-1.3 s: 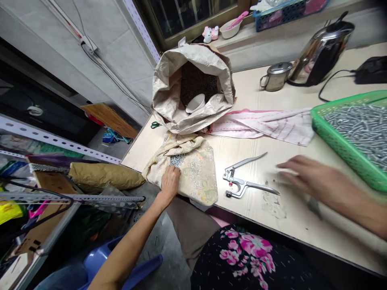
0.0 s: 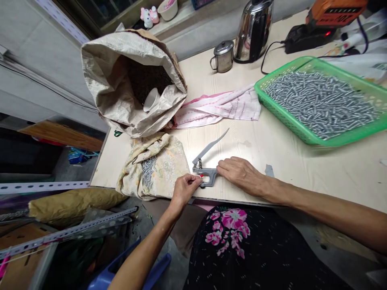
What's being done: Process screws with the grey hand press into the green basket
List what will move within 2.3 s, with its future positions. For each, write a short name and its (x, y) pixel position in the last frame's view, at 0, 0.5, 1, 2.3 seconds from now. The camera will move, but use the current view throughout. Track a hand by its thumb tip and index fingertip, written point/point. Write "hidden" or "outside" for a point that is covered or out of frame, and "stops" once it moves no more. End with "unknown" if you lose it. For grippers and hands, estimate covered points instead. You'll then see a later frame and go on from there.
grey hand press: (209, 171) (212, 172) (213, 172) (217, 160)
left hand: (202, 179)/(200, 182) (208, 183)/(202, 186) (207, 182)/(201, 186) (227, 166)/(225, 155)
right hand: (223, 169)/(223, 176) (220, 174)/(222, 173) (227, 172)/(220, 155) (228, 163)/(229, 155)

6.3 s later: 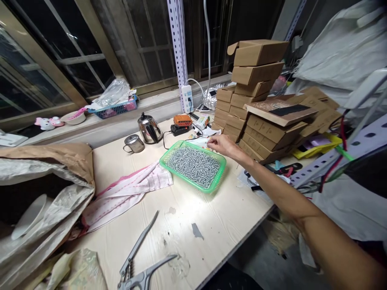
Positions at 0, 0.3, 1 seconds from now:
grey hand press: (142, 272) (142, 272) (143, 283)
right hand: (211, 144)/(209, 144) (196, 168)/(193, 168) (163, 264)/(164, 275)

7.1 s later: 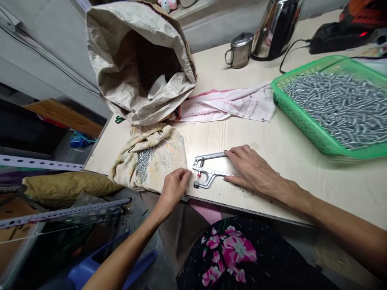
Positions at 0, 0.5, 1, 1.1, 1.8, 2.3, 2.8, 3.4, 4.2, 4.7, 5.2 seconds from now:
grey hand press: (211, 170) (212, 171) (211, 173) (211, 173) (212, 174) (212, 172) (226, 166) (224, 162) (211, 168) stops
small silver screw: (191, 173) (198, 179) (197, 181) (197, 181) (198, 182) hidden hidden hidden hidden hidden hidden
left hand: (191, 173)/(191, 180) (204, 177)/(194, 183) (202, 180)/(195, 184) (201, 181)/(195, 184) (203, 181)/(196, 185) (209, 179)/(206, 163) (230, 179)/(230, 159) (229, 165)/(225, 162) (254, 210)/(239, 187) (161, 165)/(164, 166) (148, 161)/(151, 162)
right hand: (225, 176)/(225, 158) (224, 174)/(224, 151) (224, 167)/(222, 155) (231, 157)/(224, 155) (221, 182)/(224, 162) (226, 181)/(226, 166) (236, 177)/(237, 163) (231, 164)/(236, 160) (200, 183)/(203, 184) unknown

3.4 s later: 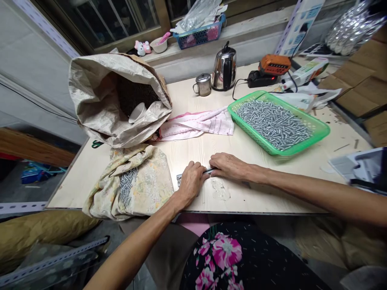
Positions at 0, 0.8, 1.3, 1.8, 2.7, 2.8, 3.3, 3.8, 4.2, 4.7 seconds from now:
grey hand press: (204, 173) (194, 181) (195, 183) (194, 182) (193, 180) (193, 180) (192, 182) (192, 184) (193, 184) (193, 188)
small silver screw: hidden hidden hidden hidden (182, 188) (184, 188) (184, 191) (185, 195) (185, 198) (186, 201)
left hand: (209, 175)/(205, 173) (233, 211)/(220, 194) (146, 185)/(149, 186) (132, 184)/(135, 184) (184, 188)/(182, 189) (185, 188)/(183, 189) (186, 192)/(185, 194) (188, 195)/(183, 203) (190, 196)/(183, 205) (192, 200)/(183, 208)
right hand: (210, 174)/(214, 170) (186, 197)/(189, 197) unknown

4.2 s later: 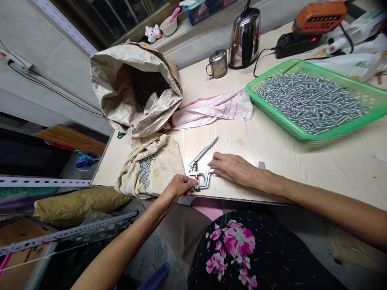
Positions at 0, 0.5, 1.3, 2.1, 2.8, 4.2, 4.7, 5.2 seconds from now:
grey hand press: (205, 171) (206, 174) (206, 175) (216, 168) (209, 170) (210, 175) (206, 176) (201, 178)
small silver screw: hidden hidden hidden hidden hidden hidden (154, 179) (167, 171)
left hand: (202, 181)/(195, 189) (203, 186)/(195, 192) (199, 183)/(193, 191) (223, 176)/(223, 164) (232, 192)/(230, 173) (147, 186)/(147, 187) (155, 177)/(156, 180) (168, 171)/(169, 170)
right hand: (216, 166)/(215, 168) (213, 167)/(210, 153) (220, 175)/(212, 159) (230, 174)/(228, 166) (224, 156)/(225, 154) unknown

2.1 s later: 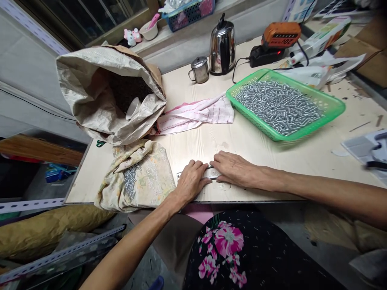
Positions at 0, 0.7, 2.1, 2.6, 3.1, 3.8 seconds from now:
grey hand press: (204, 172) (198, 175) (199, 180) (194, 181) (189, 185) (193, 184)
small silver screw: hidden hidden hidden (139, 190) (154, 180) (178, 193)
left hand: (211, 180)/(210, 168) (220, 195)/(217, 177) (133, 198)/(133, 199) (141, 188)/(143, 191) (154, 182)/(155, 179) (177, 193)/(179, 196)
right hand: (218, 177)/(215, 170) (211, 160)/(212, 158) unknown

